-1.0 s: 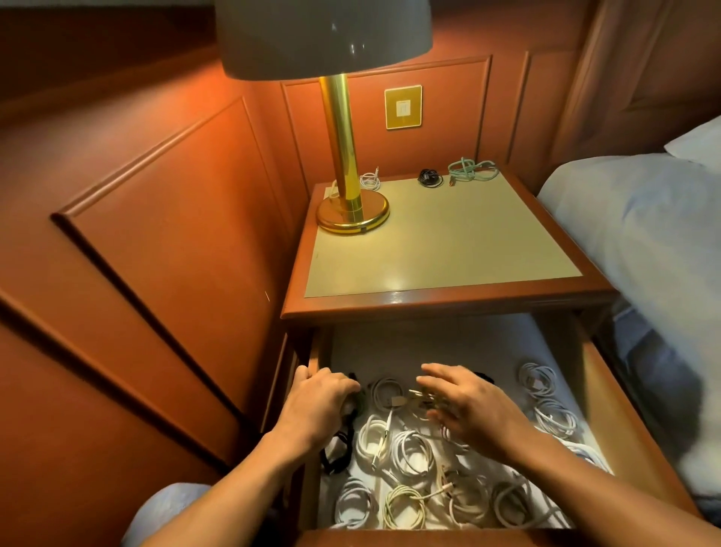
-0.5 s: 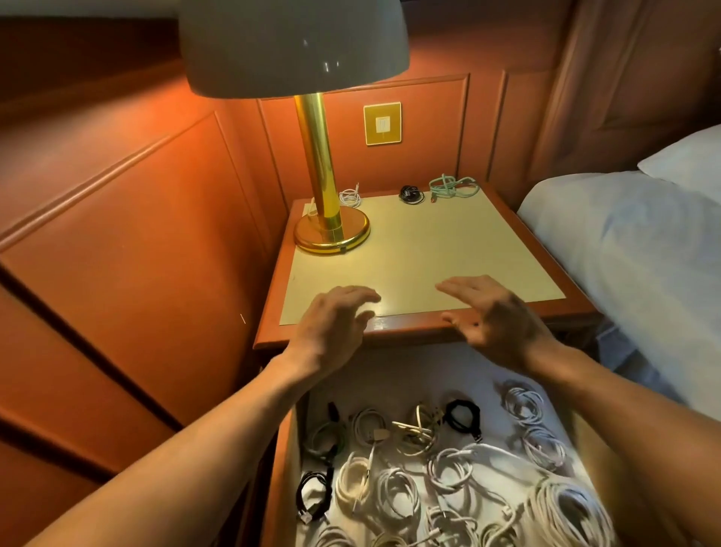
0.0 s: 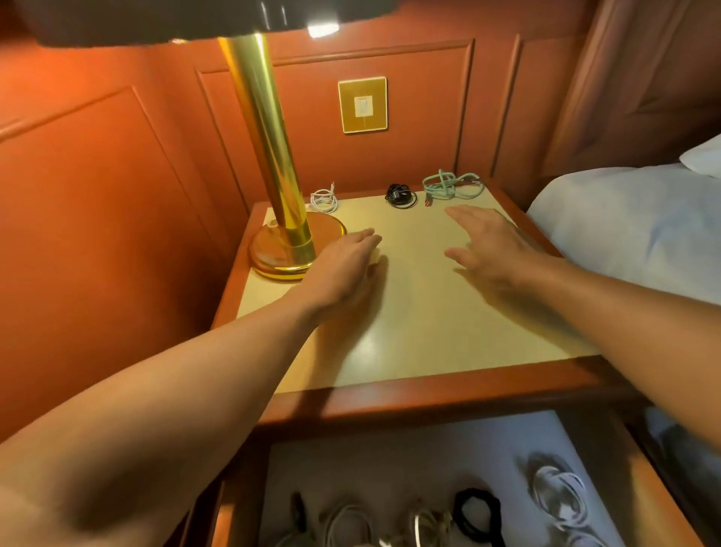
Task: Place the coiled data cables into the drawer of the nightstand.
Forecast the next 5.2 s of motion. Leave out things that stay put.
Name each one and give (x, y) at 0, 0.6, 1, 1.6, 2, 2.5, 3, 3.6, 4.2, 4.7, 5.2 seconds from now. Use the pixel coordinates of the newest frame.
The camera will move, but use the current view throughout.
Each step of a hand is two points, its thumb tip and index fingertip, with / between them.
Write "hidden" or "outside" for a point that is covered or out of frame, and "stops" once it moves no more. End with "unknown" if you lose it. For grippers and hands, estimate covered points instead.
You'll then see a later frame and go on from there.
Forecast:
coiled black cable: (400, 195) (405, 199) (406, 221) (398, 358) (481, 482) (498, 524) (481, 512) stops
coiled mint green cable: (451, 185) (438, 190) (437, 221) (473, 359) (534, 484) (543, 532) (570, 520) stops
left hand: (372, 260)/(378, 235) (390, 205)/(402, 191) (389, 224)/(400, 219) (380, 371)/(401, 347) (467, 510)/(483, 470) outside/(507, 523) (478, 522)/(505, 492) (369, 318)/(375, 272) (306, 256)/(302, 229) (296, 252)/(306, 235) (297, 264)/(300, 240)
right hand: (445, 248)/(449, 204) (438, 197)/(427, 174) (441, 229)/(423, 207) (489, 365)/(447, 327) (560, 495)/(508, 437) outside/(528, 489) (590, 521)/(561, 422) (491, 346)/(472, 272) (352, 222)/(334, 198) (336, 215)/(312, 193) (330, 215)/(316, 211)

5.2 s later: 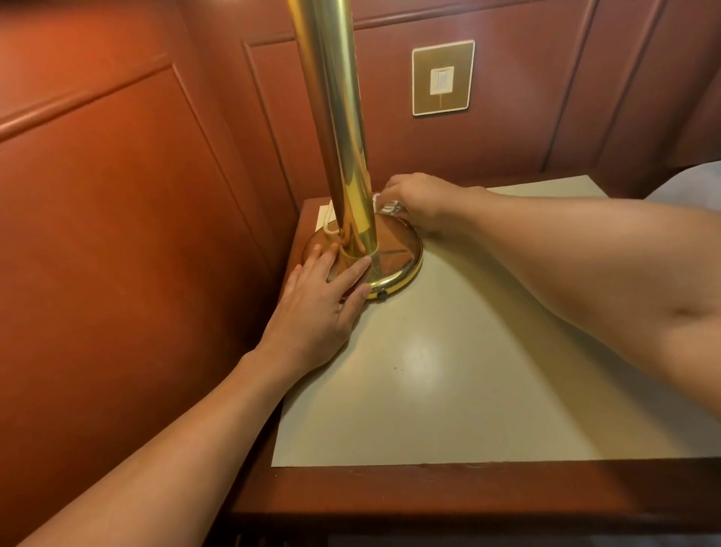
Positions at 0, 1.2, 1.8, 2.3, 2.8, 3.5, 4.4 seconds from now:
small coiled white cable: (389, 206) outside outside outside outside outside hidden
wooden nightstand drawer: outside outside outside outside outside outside (482, 457)
left hand: (367, 284)/(368, 251) outside outside outside/(363, 518) outside/(368, 502) outside/(373, 502) outside/(370, 505)
right hand: (397, 217)/(380, 211) outside outside unknown

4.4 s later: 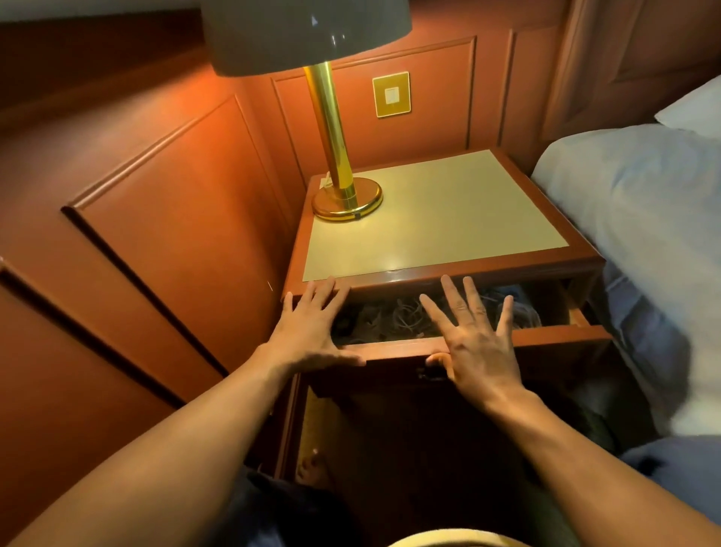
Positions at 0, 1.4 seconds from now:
wooden nightstand drawer: (434, 336) (433, 314)
left hand: (365, 353)/(347, 278) (351, 313)/(350, 271)
right hand: (432, 355)/(427, 290) (445, 293)/(418, 256)

